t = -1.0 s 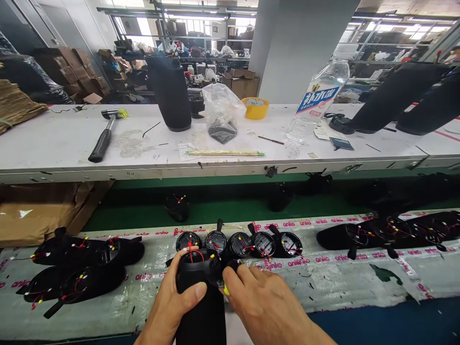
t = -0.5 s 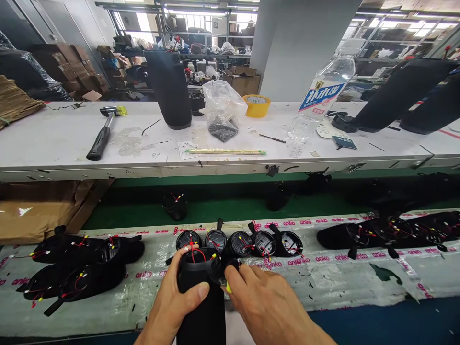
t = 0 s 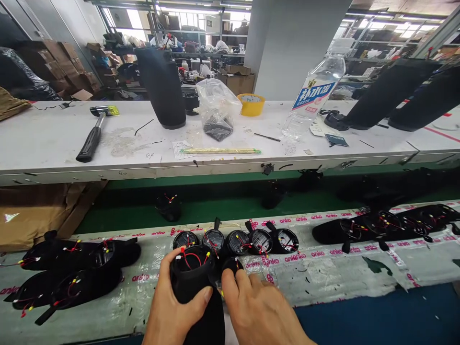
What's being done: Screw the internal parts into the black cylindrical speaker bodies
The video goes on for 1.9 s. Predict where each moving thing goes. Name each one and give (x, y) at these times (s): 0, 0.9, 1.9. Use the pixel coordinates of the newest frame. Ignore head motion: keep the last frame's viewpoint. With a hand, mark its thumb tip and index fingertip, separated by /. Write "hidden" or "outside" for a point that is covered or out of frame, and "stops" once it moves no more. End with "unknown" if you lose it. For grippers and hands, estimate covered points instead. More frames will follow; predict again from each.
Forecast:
black cylindrical speaker body: (197, 295) (206, 297) (205, 299)
yellow and black screwdriver: (224, 290) (236, 264) (238, 276)
left hand: (208, 280)/(186, 251) (198, 270)/(192, 247) (212, 289)/(217, 254)
right hand: (244, 296)/(229, 274) (236, 276)/(229, 260) (242, 275)/(239, 279)

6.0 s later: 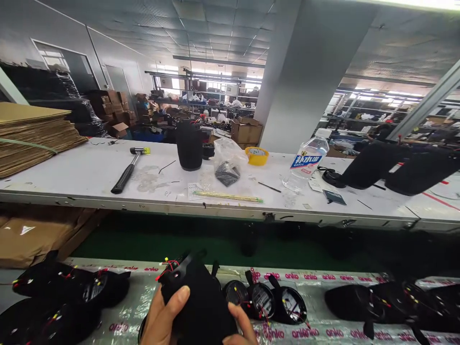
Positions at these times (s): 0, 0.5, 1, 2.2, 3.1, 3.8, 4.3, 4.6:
black cylindrical speaker body: (199, 305) (196, 337) outside outside outside outside stops
yellow and black screwdriver: hidden (233, 335) outside outside outside outside stops
left hand: (184, 279)/(178, 263) (200, 318)/(202, 282) (212, 340)/(215, 293) outside/(218, 301) outside/(222, 307) outside/(221, 310) outside/(217, 302) outside/(214, 301)

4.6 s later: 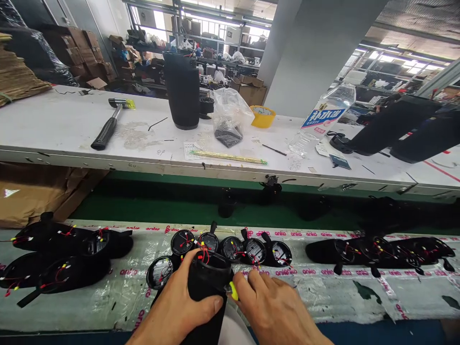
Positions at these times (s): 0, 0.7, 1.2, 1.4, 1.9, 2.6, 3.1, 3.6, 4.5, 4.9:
yellow and black screwdriver: (234, 290) (232, 289) (232, 293) (232, 291) (243, 267) (245, 270) (230, 283) (230, 287) (230, 290) (228, 294)
left hand: (216, 296)/(213, 252) (216, 286)/(204, 252) (217, 294)/(211, 253) (219, 294)/(211, 252) (199, 269)/(203, 251) (199, 280)/(207, 246) (210, 291)/(211, 247) (213, 291)/(208, 245) (209, 298)/(200, 248) (208, 301)/(202, 250)
right hand: (251, 296)/(238, 282) (240, 294)/(238, 291) (251, 300)/(239, 290) (249, 298)/(238, 292) (238, 273)/(232, 258) (227, 277)/(230, 274) (232, 287)/(230, 283) (232, 290)/(230, 282) (240, 293)/(233, 280) (247, 298)/(236, 296)

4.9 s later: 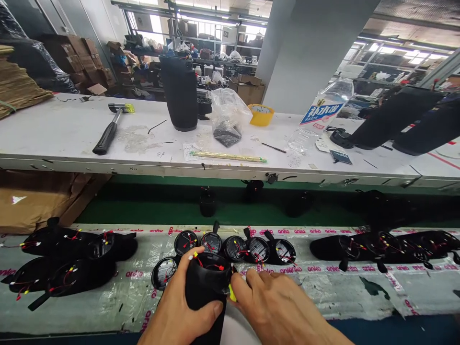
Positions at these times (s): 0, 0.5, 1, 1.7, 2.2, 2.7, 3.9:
yellow and black screwdriver: (232, 292) (239, 274) (229, 283) (230, 286) (230, 287) (227, 289) (234, 278)
left hand: (212, 300)/(205, 249) (211, 279)/(203, 243) (212, 285)/(205, 246) (215, 291)/(201, 249) (211, 292)/(198, 249) (212, 292)/(201, 250) (199, 273)/(200, 243)
right hand: (251, 296)/(240, 294) (235, 276)/(239, 279) (232, 287)/(233, 288) (240, 288)/(234, 283) (238, 290)/(235, 287) (249, 296)/(237, 292) (234, 282)/(235, 285)

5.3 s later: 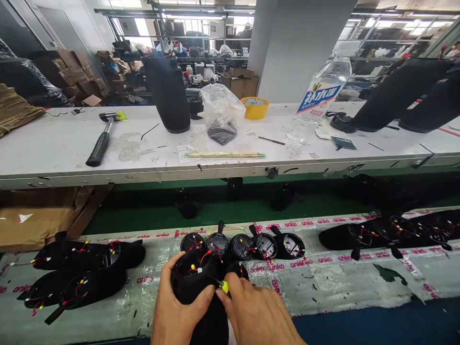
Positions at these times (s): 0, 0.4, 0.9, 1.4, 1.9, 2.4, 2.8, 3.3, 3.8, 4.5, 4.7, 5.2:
black cylindrical speaker body: (201, 297) (202, 298) (205, 299) (210, 301) (213, 303) (213, 304) (213, 303) (215, 303) (213, 306) (208, 305) stops
yellow and black screwdriver: (224, 287) (221, 288) (232, 281) (237, 282) (241, 284) (245, 277) (241, 282) (240, 280) (239, 283) (241, 281) (248, 272) (236, 279)
left hand: (209, 278)/(186, 256) (208, 278)/(189, 257) (215, 279)/(206, 247) (223, 289)/(215, 247) (226, 290)/(216, 249) (226, 289)/(216, 250) (224, 289)/(216, 248) (223, 287)/(212, 248) (222, 290)/(211, 251) (219, 287)/(217, 252) (218, 282)/(216, 255) (220, 285)/(213, 252)
right hand: (224, 289)/(230, 295) (225, 290)/(224, 292) (231, 285)/(233, 285) (244, 284)/(240, 286) (259, 290)/(243, 280) (245, 278)/(242, 279) (244, 282)/(242, 287) (250, 285)/(241, 281) (253, 284)/(243, 278) (240, 283)/(241, 285) (244, 275)/(244, 279) (242, 281)/(238, 285)

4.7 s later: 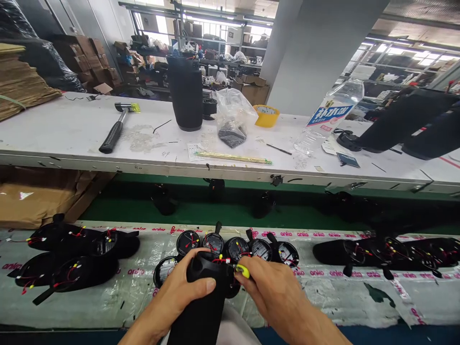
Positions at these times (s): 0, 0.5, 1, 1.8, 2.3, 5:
black cylindrical speaker body: (201, 301) (200, 300) (200, 298) (200, 300) (203, 300) (197, 251)
yellow and black screwdriver: (244, 272) (230, 278) (232, 279) (232, 281) (230, 283) (272, 253)
left hand: (214, 278)/(213, 252) (215, 281)/(210, 249) (216, 281)/(211, 250) (216, 282)/(208, 249) (217, 283)/(210, 251) (174, 232)/(178, 208)
right hand: (239, 274)/(239, 279) (236, 281)/(232, 284) (245, 284)/(235, 280) (243, 284)/(236, 284) (246, 286)/(238, 290) (262, 258)/(255, 240)

